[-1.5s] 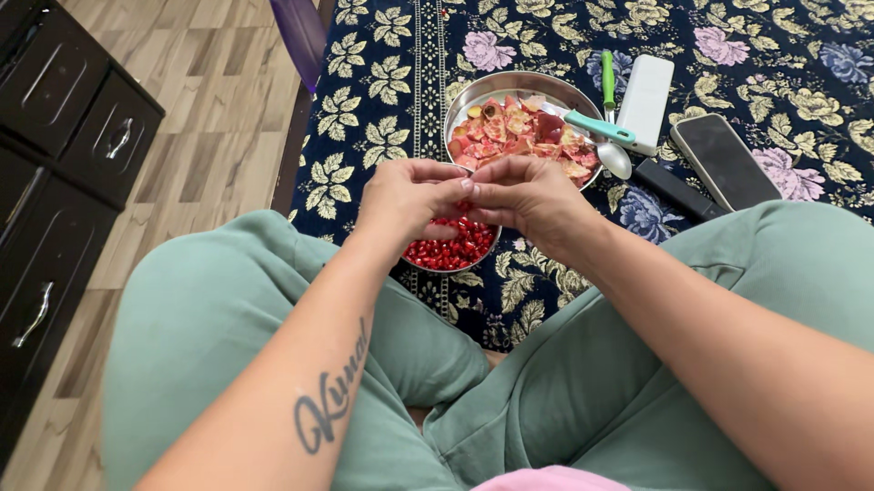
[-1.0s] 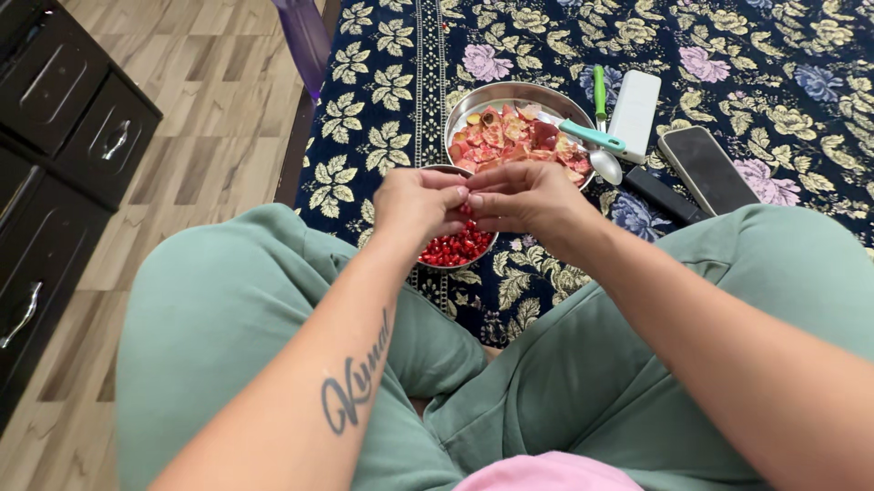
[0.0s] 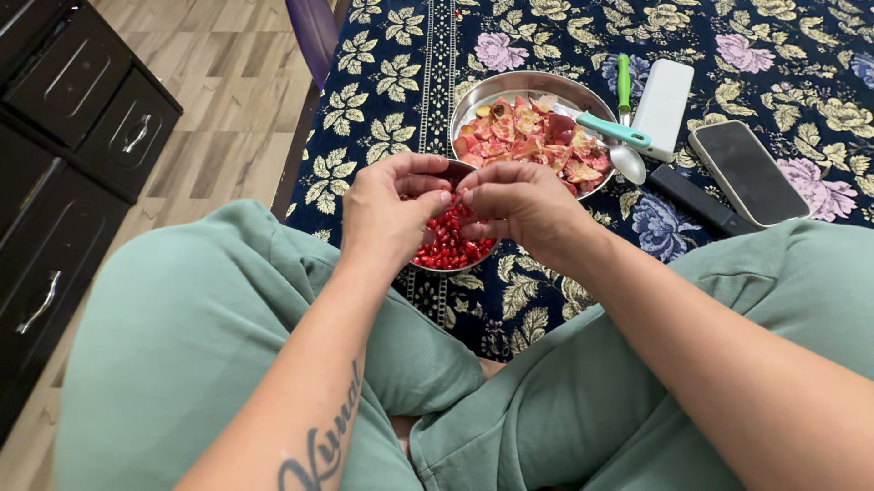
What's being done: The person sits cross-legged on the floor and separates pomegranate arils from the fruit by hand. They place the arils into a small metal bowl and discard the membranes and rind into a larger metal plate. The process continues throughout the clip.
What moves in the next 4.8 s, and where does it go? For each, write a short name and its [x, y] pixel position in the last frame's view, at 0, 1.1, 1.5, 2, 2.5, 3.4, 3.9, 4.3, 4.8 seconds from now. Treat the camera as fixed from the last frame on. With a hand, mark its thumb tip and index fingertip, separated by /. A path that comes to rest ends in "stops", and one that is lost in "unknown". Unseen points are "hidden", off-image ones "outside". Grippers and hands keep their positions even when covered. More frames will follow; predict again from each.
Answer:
small pomegranate piece with arils: [457, 205] [466, 205] [464, 202] [470, 197] [464, 198] [462, 195] [463, 190] [466, 198] [468, 186]
left hand: [443, 198]/[443, 172] [464, 209]/[454, 202] [451, 217]/[450, 206] [456, 201]/[448, 193] [439, 205]/[434, 201] [462, 204]/[455, 190] [449, 198]/[445, 179] [463, 196]/[459, 191] [438, 174]/[445, 181]
right hand: [472, 194]/[464, 193] [478, 197]/[474, 192] [479, 195]/[480, 189] [479, 200]/[483, 194] [482, 194]/[486, 186] [478, 193]/[473, 188] [487, 185]/[480, 176] [482, 191]/[474, 181] [485, 184]/[482, 168]

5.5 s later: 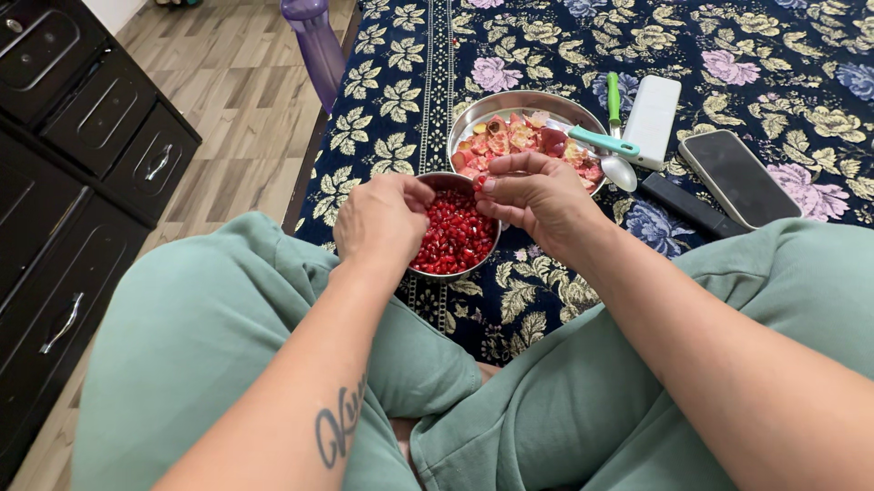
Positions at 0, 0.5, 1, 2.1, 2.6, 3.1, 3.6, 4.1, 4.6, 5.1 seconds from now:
small pomegranate piece with arils: [481, 184] [478, 185] [449, 220] [495, 179] [480, 193] [481, 200] hidden hidden hidden hidden
left hand: [419, 219]/[430, 195] [430, 236]/[424, 236] [433, 234]/[431, 228] [490, 170]/[490, 171] [466, 178]/[473, 182] [473, 206]/[476, 191] [454, 222]/[451, 197] [478, 195]/[476, 182] [477, 212]/[477, 198] [472, 215]/[471, 200]
right hand: [492, 184]/[494, 169] [489, 184]/[493, 168] [464, 216]/[464, 200] [515, 176]/[511, 169] [502, 192]/[498, 184] [501, 198]/[499, 192] [536, 152]/[534, 152] [522, 203]/[524, 202] [534, 151]/[532, 141] [537, 204]/[539, 197]

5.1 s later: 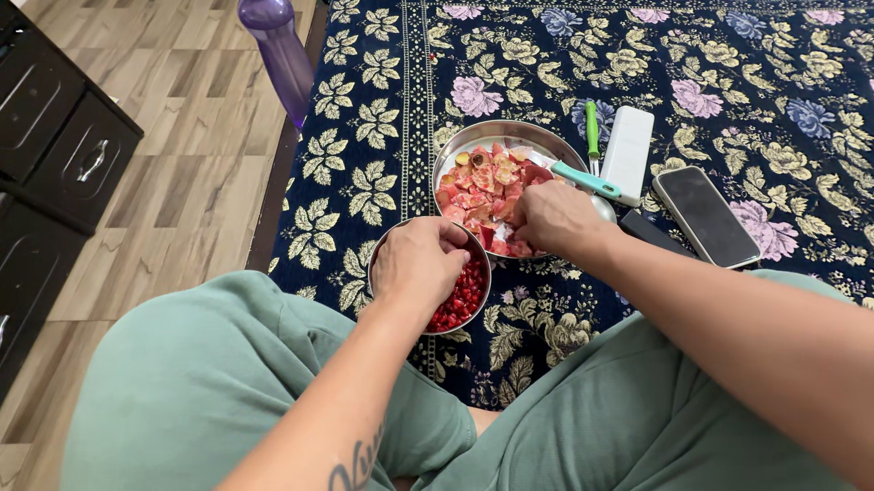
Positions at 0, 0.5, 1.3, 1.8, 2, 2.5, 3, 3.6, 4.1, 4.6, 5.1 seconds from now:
pomegranate chunk with white membrane: hidden hidden hidden hidden hidden hidden hidden hidden hidden [531, 192] [502, 201]
left hand: [464, 258]/[462, 240] [458, 254]/[455, 238] [455, 255]/[452, 237] [445, 250]/[442, 237] [445, 249]/[441, 236] [440, 250]/[435, 238] [434, 252]/[429, 237] [440, 255]/[441, 237] [451, 251]/[449, 234] [515, 212]/[510, 185] [488, 187]/[493, 188]
right hand: [522, 236]/[523, 228] [503, 238]/[504, 230] [532, 217]/[529, 215] [512, 232]/[507, 228] [504, 225]/[496, 222] [510, 230]/[503, 232] [491, 232]/[490, 222] [542, 211]/[552, 202] [534, 210]/[539, 210] [547, 191]/[533, 184] [512, 209]/[499, 186]

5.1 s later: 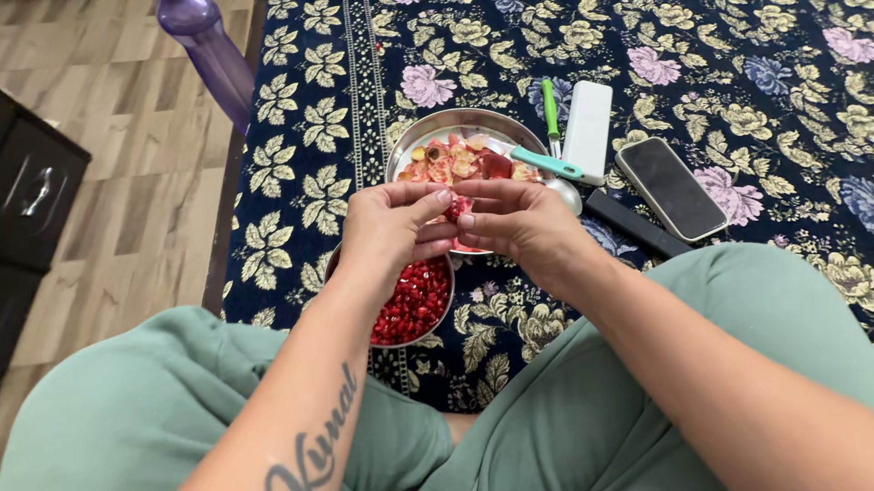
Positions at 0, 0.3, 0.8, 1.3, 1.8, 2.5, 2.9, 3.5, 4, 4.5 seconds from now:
pomegranate chunk with white membrane: [457, 207] [469, 197] [485, 180] [473, 203] [436, 255] [480, 203] [492, 190] [388, 258] [390, 270] [402, 269]
left hand: [441, 194]/[447, 194] [454, 187]/[459, 183] [456, 162]/[458, 177] [466, 193]/[467, 193] [399, 247]/[398, 234] [434, 198]/[430, 197] [468, 179]/[485, 173] [368, 258]/[373, 248] [367, 264]/[369, 250] [367, 282]/[368, 246]
right hand: [467, 215]/[454, 190] [479, 200]/[471, 184] [497, 184]/[495, 174] [488, 206]/[480, 196] [453, 256]/[451, 244] [499, 203]/[494, 193] [511, 191]/[497, 179] [406, 273]/[396, 247] [396, 280]/[389, 256] [411, 275]/[401, 254]

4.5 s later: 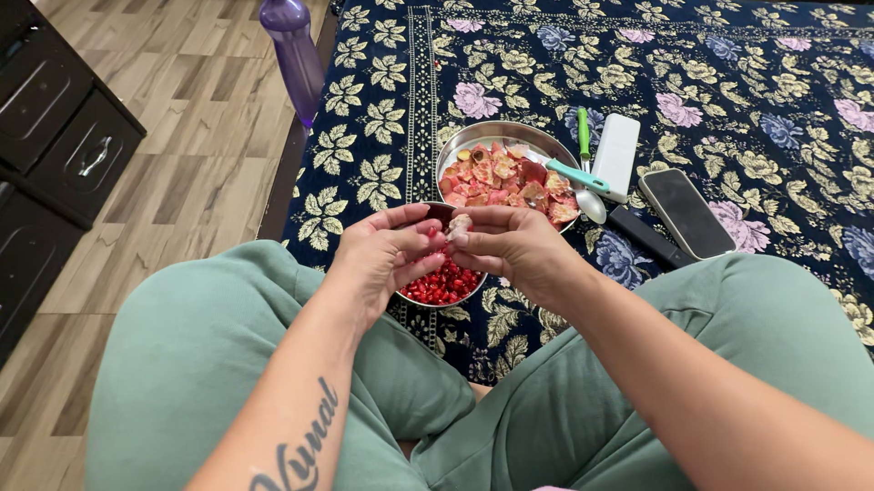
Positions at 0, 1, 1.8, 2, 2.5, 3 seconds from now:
pomegranate chunk with white membrane: [455, 230] [469, 223] [504, 221] [543, 192] hidden hidden
left hand: [426, 235]/[427, 209] [467, 214]/[465, 213] [445, 232]/[431, 217] [453, 247]/[445, 223] [434, 234]/[441, 234] [467, 213]/[473, 192]
right hand: [464, 234]/[453, 220] [501, 210]/[503, 201] [516, 213]/[507, 214] [547, 194]/[554, 179] [541, 198]/[539, 182] [427, 186]/[400, 129]

